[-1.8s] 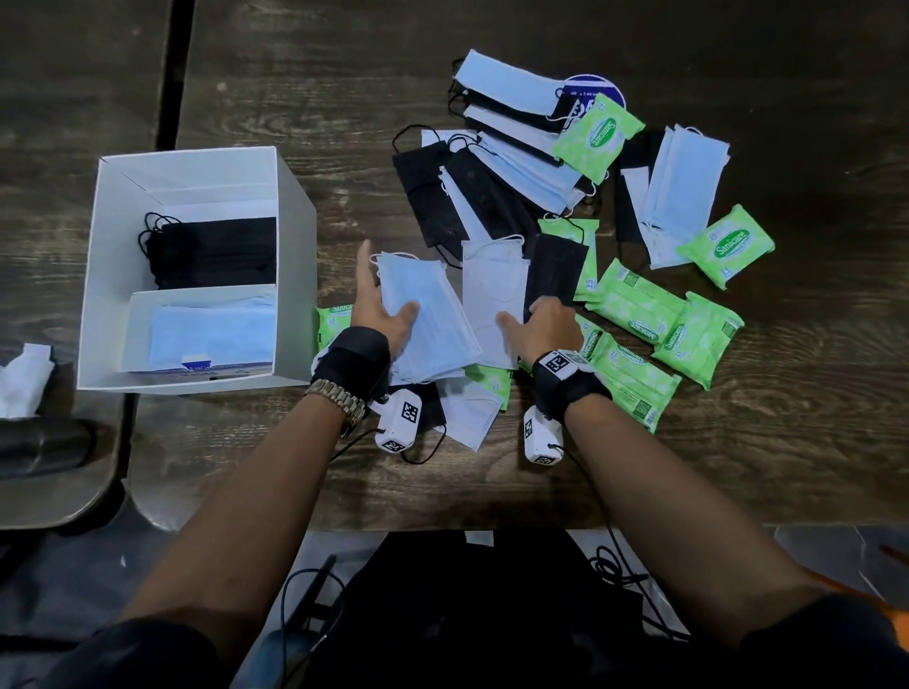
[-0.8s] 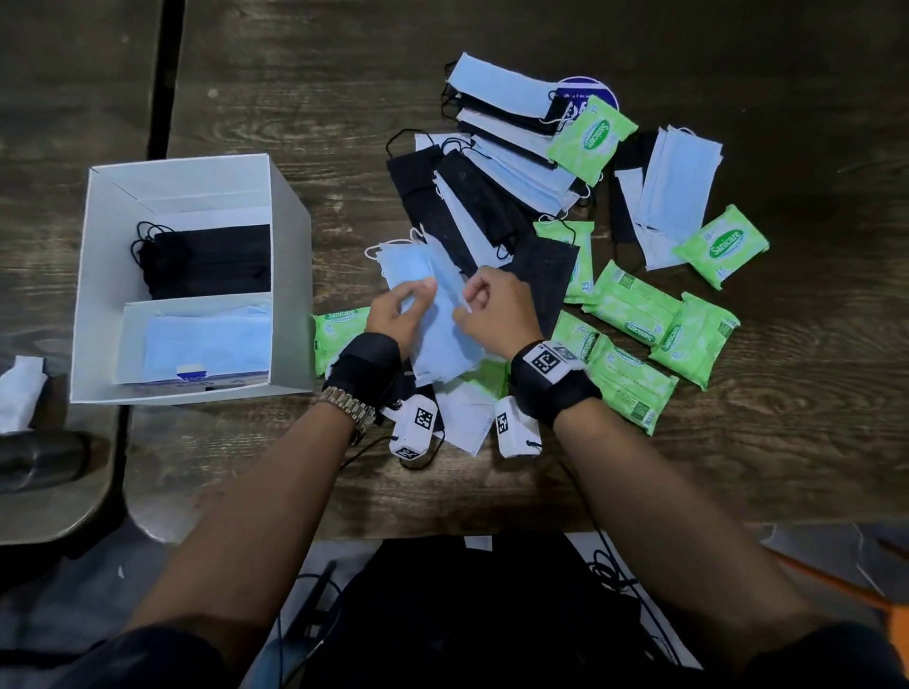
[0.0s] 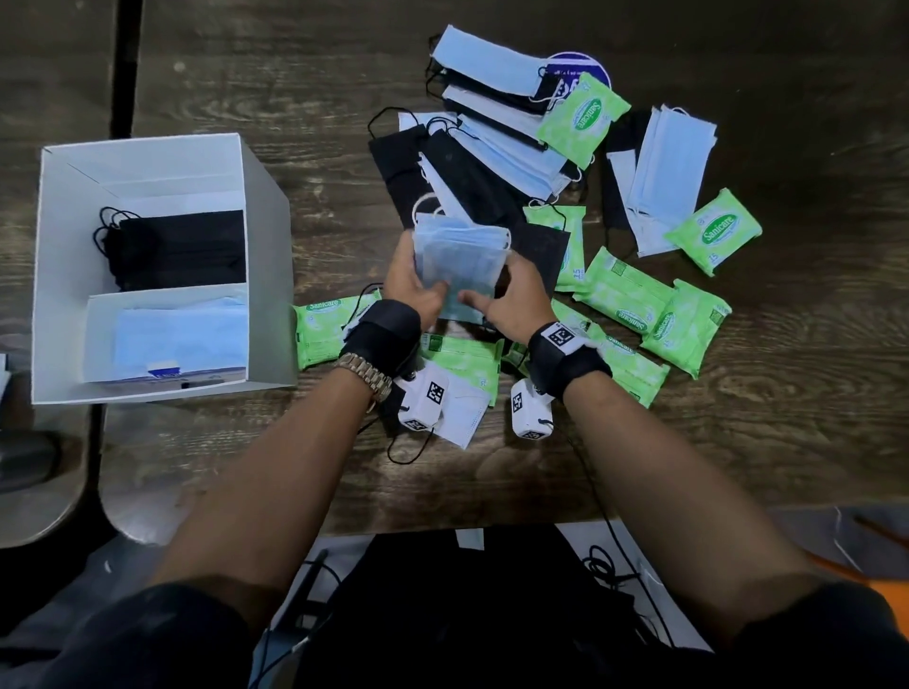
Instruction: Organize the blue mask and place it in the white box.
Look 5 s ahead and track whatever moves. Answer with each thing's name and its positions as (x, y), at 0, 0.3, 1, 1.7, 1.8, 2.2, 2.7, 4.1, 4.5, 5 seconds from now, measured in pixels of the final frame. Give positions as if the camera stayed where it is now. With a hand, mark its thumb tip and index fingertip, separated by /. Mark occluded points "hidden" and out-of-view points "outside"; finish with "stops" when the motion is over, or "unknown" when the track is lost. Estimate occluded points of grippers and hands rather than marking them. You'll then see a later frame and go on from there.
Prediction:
stack of blue masks: (459, 264) (467, 259) (375, 223) (143, 325) (149, 332) (169, 336) stops
blue mask bundle: (442, 189) (442, 189) (442, 189) (442, 189) (442, 189) (442, 189) (442, 189) (461, 206) (440, 197) (437, 196)
few black masks: (473, 179) (473, 179) (473, 179) (473, 179) (473, 179) (473, 179) (473, 179) (478, 158) (490, 163) (504, 110)
left hand: (441, 282)/(435, 241) (447, 282)/(435, 246) (365, 208)/(338, 146) (106, 345)/(92, 329) (118, 359)/(108, 339) (149, 359)/(151, 331) (189, 352)/(172, 332) (481, 211)/(447, 220) (431, 211)/(427, 211) (426, 218)/(410, 194)
right hand: (458, 295)/(478, 265) (469, 290)/(472, 268) (393, 256)/(386, 225) (198, 314)/(180, 268) (210, 314)/(182, 282) (219, 314)/(208, 308) (192, 331)/(196, 331) (496, 208)/(506, 206) (505, 212)/(516, 214) (434, 205)/(444, 195)

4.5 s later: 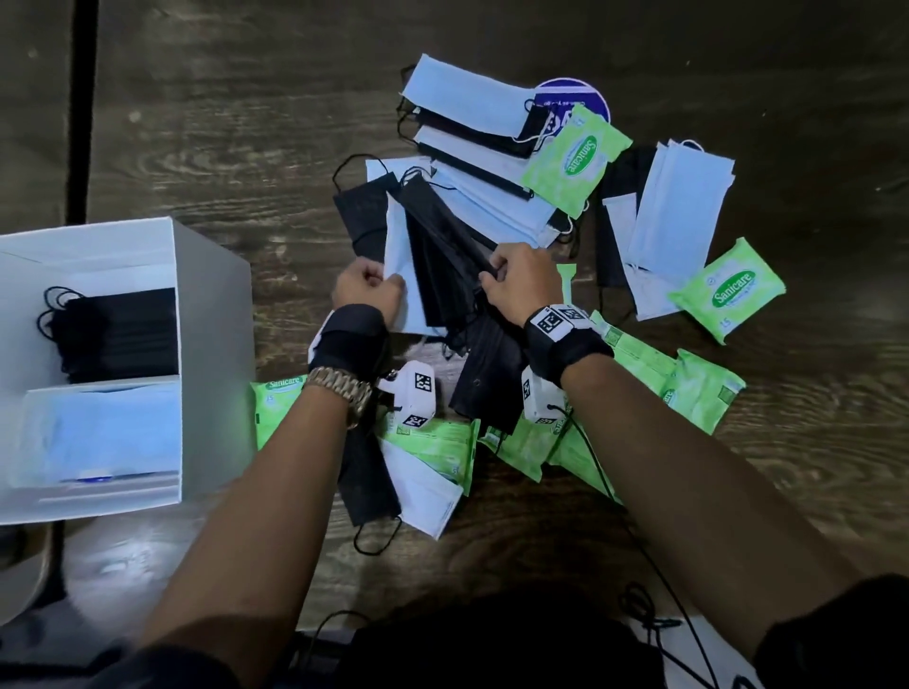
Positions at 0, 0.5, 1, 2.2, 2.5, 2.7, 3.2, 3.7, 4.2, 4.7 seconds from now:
blue mask bundle: (403, 267) (392, 279) (370, 285) (421, 274) (420, 291) (415, 295) (420, 282) (433, 282) (424, 292) (437, 269)
few blue masks: (497, 207) (497, 207) (485, 204) (425, 271) hidden hidden hidden hidden hidden hidden
blue mask: hidden hidden hidden (493, 208) (475, 207) (477, 207) (476, 181) (430, 273) hidden hidden
few black masks: (446, 249) (426, 239) stops
left hand: (397, 280)/(390, 283) (381, 304)/(364, 275) (347, 296)/(309, 229) (415, 275)/(413, 270) (402, 289)/(399, 274) (393, 291)/(364, 257) (402, 284)/(416, 272) (430, 288)/(388, 229) (430, 294)/(400, 271) (424, 298)/(418, 269)
right hand: (482, 274)/(495, 277) (388, 292)/(405, 271) (510, 242)/(522, 222) (463, 272)/(464, 276) (491, 235)/(518, 188) (501, 224)/(514, 201) (512, 190)/(505, 196) (447, 302)/(468, 262) (425, 309)/(441, 281) (433, 291)/(435, 257)

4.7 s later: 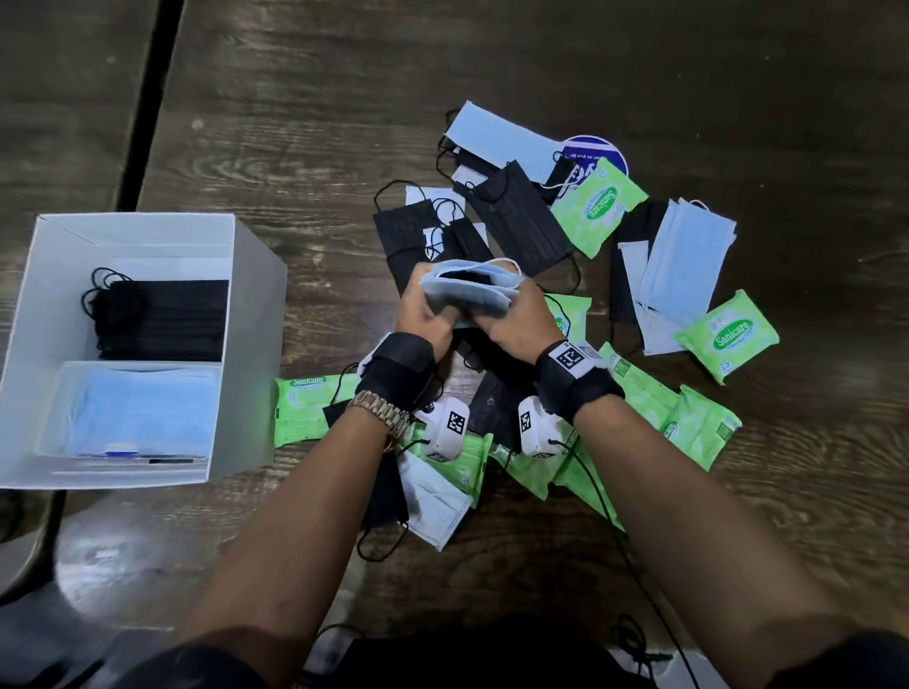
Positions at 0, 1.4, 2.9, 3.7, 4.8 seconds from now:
blue mask bundle: (470, 287) (424, 293) (464, 287) (284, 321) (59, 440)
folded black mask: hidden (445, 289) (542, 291) stops
left hand: (455, 312)/(452, 286) (431, 327)/(439, 305) (439, 304)/(438, 283) (256, 299)/(224, 273) (106, 423)/(106, 393)
right hand: (465, 307)/(469, 277) (450, 325)/(457, 330) (469, 305)/(479, 287) (386, 320)/(394, 284) (192, 395)/(176, 409)

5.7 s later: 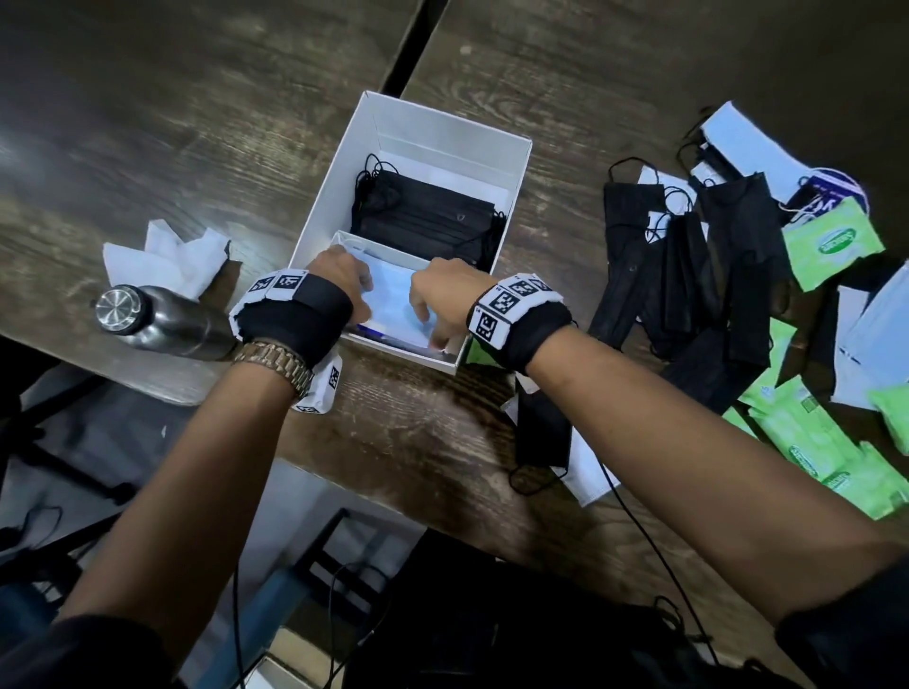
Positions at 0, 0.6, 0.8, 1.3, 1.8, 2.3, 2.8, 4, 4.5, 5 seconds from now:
stack of blue masks: (883, 327) (883, 327) (883, 327) (883, 327) (883, 327) (883, 321) outside (736, 323) stops
pale blue mask: (848, 352) (848, 352) (848, 352) (848, 352) (848, 352) (848, 352) (848, 352) (848, 352) (847, 348) (889, 325)
left hand: (365, 307)/(369, 285) (413, 260)/(426, 231) (419, 277)/(420, 255) (656, 238)/(659, 208) (845, 361)/(844, 339) (847, 347)/(838, 319) outside/(864, 312) (745, 322)/(775, 317) (747, 329)/(776, 324) (762, 322)/(775, 322)
right hand: (441, 340)/(434, 315) (434, 279)/(438, 261) (439, 309)/(445, 288) (675, 282)/(683, 260) outside (895, 335)/outside outside (875, 395)/(891, 381) (828, 392)/(839, 400) (895, 368)/(901, 372)

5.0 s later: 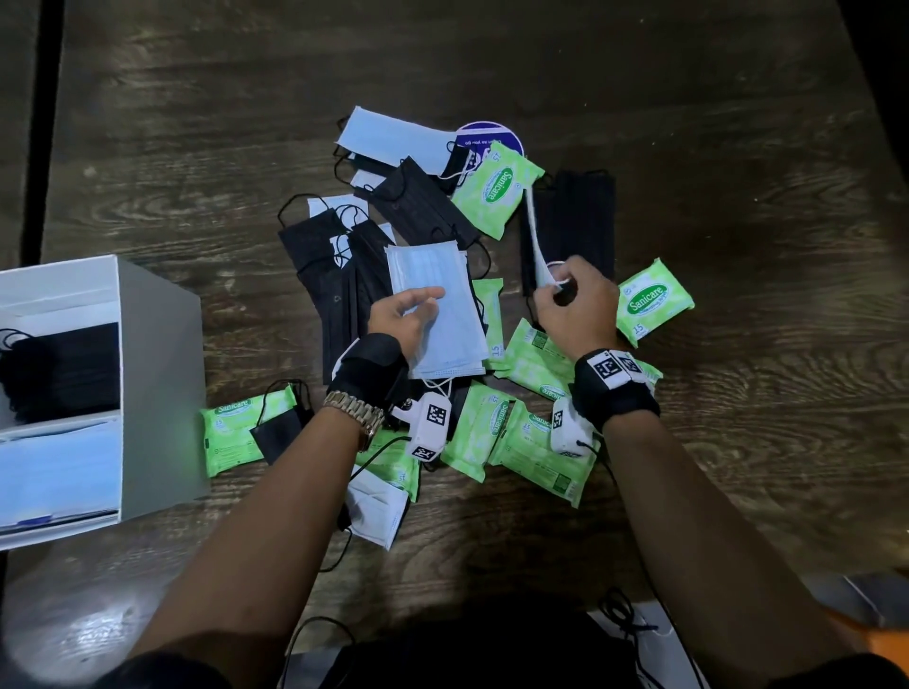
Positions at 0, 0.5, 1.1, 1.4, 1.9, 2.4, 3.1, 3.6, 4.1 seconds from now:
stack of blue masks: (438, 310) (428, 295) (387, 257) (385, 256) (373, 245) (358, 228) (386, 283) (381, 308) (398, 310)
pale blue mask: (541, 249) (431, 294) hidden hidden hidden hidden hidden hidden hidden
blue mask: (396, 141) (396, 141) (396, 141) (393, 139) (388, 127) (371, 218) hidden hidden hidden
left hand: (437, 301)/(445, 296) (432, 284)/(434, 292) (391, 252)/(327, 203) (383, 255)/(375, 220) (371, 242)/(325, 206) (337, 197)/(356, 229) (373, 295)/(358, 277) (366, 323)/(349, 292) (371, 340)/(353, 294)
right hand: (551, 287)/(556, 290) (478, 340)/(484, 340) (452, 214)/(446, 220) (436, 158)/(448, 138) (434, 121)/(427, 122) (413, 243)/(415, 229) (393, 299)/(396, 276) (404, 324)/(404, 308) (413, 327)/(409, 305)

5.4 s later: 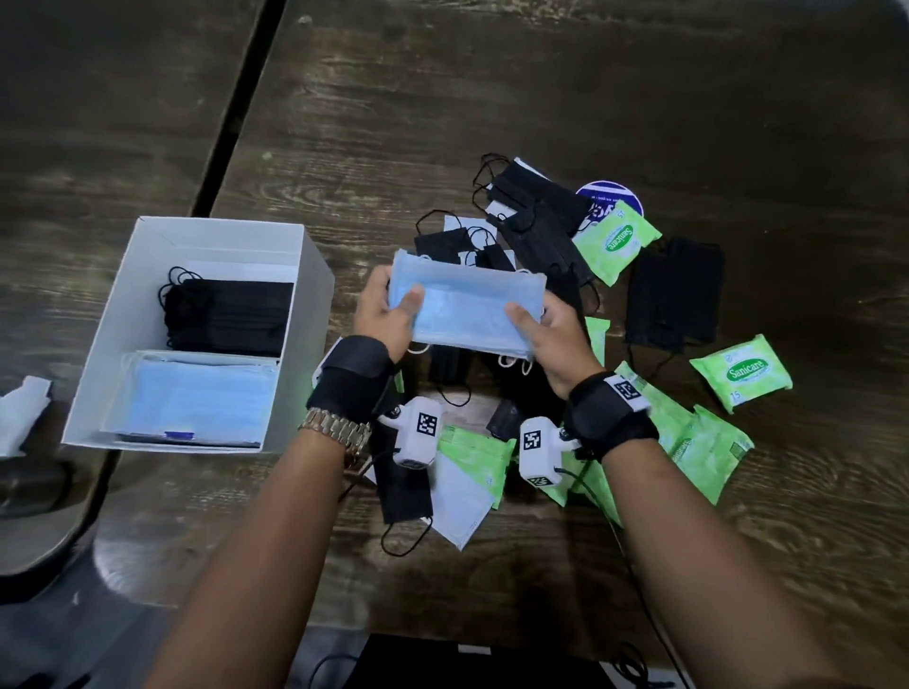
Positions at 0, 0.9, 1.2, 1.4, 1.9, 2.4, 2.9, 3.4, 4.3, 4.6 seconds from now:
stack of blue masks: (467, 304) (190, 400) (199, 401) (201, 397) (194, 400) stops
black mask: (402, 476) hidden hidden hidden hidden (388, 465) (465, 384) (499, 374) (500, 372) (481, 373)
folded black mask: hidden (564, 318) (564, 318) (564, 318) (564, 318) (564, 318) (564, 318) (564, 306) (487, 369) (474, 370)
black mask: (533, 403) (533, 403) (533, 403) (533, 403) (533, 403) (533, 403) (533, 403) (533, 403) (552, 390) (544, 385)
left hand: (422, 288)/(414, 279) (124, 407)/(146, 383) (156, 415)/(174, 382) (158, 413)/(172, 382) (168, 401)/(181, 386) (392, 365)/(391, 348) (455, 378)/(458, 368) (483, 350)/(494, 345) (482, 350)/(457, 321) (473, 353)/(488, 348)
right hand: (510, 306)/(507, 290) (239, 401)/(228, 392) (254, 408)/(245, 402) (240, 422)/(250, 407) (224, 404)/(222, 413) (399, 421)/(417, 415) (517, 339)/(512, 356) (578, 332)/(583, 333) (551, 385)/(588, 384) (553, 377)/(576, 370)

